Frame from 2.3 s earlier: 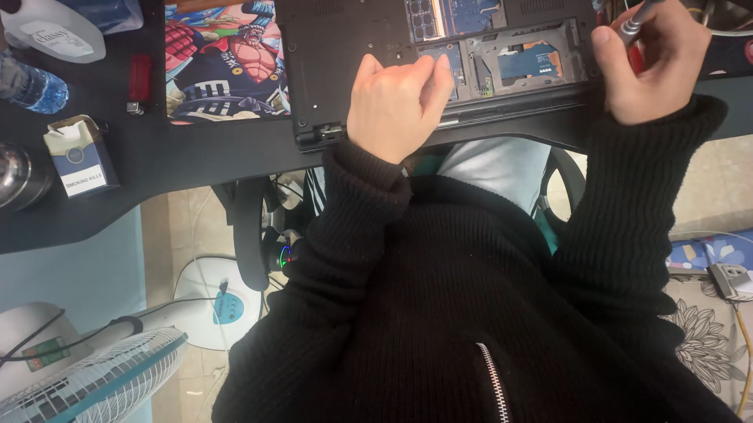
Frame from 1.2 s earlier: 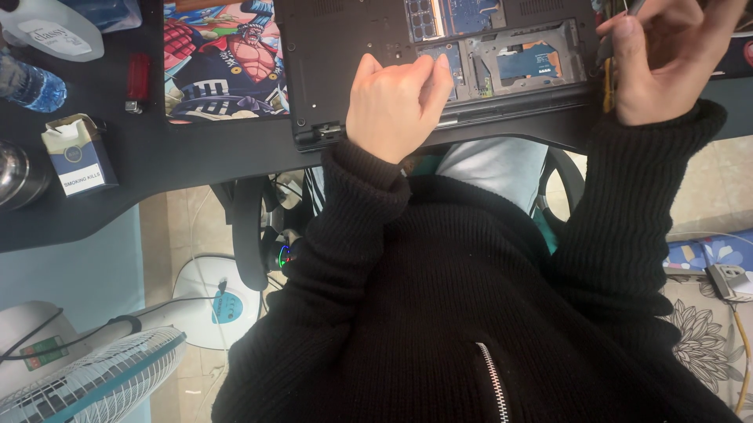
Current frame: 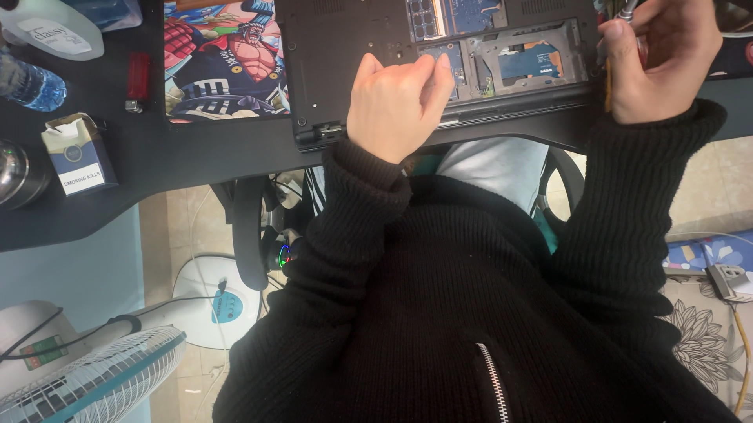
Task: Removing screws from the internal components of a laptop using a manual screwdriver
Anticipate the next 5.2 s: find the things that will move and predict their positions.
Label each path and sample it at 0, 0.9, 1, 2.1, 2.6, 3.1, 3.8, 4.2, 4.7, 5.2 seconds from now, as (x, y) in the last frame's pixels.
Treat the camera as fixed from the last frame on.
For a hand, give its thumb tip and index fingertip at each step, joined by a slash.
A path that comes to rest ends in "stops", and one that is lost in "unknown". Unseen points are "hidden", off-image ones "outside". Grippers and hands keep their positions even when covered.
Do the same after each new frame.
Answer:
right hand: (610, 12)/(633, 24) (606, 14)/outside (606, 14)/outside (603, 14)/outside (601, 16)/outside (600, 16)/outside (601, 16)/outside (600, 15)/(640, 6) (601, 15)/outside (603, 16)/(596, 22)

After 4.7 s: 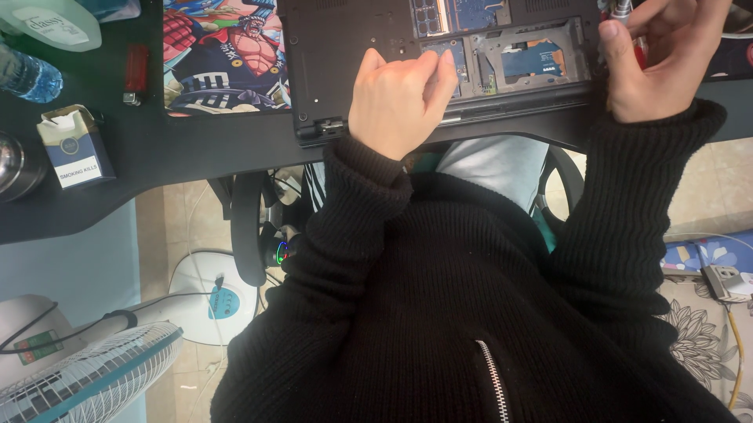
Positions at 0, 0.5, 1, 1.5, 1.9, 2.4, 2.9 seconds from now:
silver precision screwdriver: (621, 9) (623, 10) (628, 27) hidden hidden hidden hidden
right hand: (606, 12)/outside (608, 13)/(601, 19) outside/(667, 3) outside outside outside outside/(623, 3)

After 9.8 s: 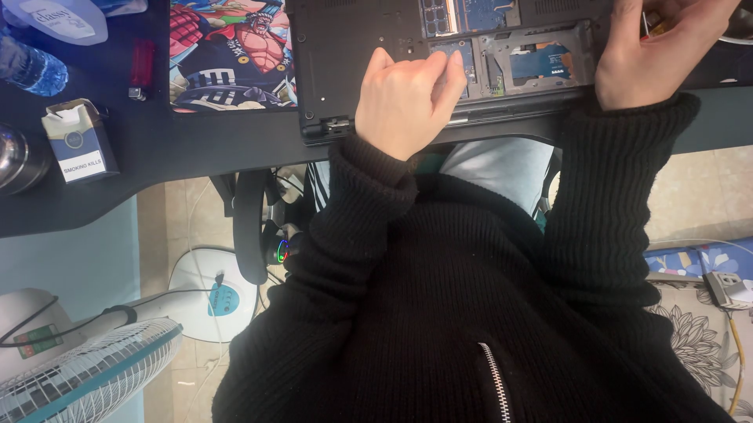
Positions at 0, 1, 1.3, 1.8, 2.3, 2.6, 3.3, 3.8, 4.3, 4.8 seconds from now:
right hand: outside outside outside outside outside outside outside outside stops

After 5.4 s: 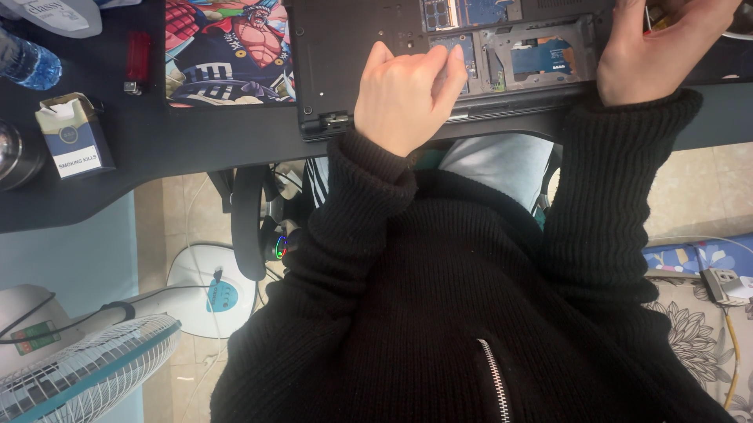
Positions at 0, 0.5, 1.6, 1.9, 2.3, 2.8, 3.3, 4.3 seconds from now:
left hand: (452, 53)/(429, 92) (452, 53)/(428, 91) (453, 52)/(429, 90) (453, 54)/(429, 92) (512, 156)/(527, 173) (510, 306)/(548, 256) (434, 92)/outside (459, 58)/(457, 26)

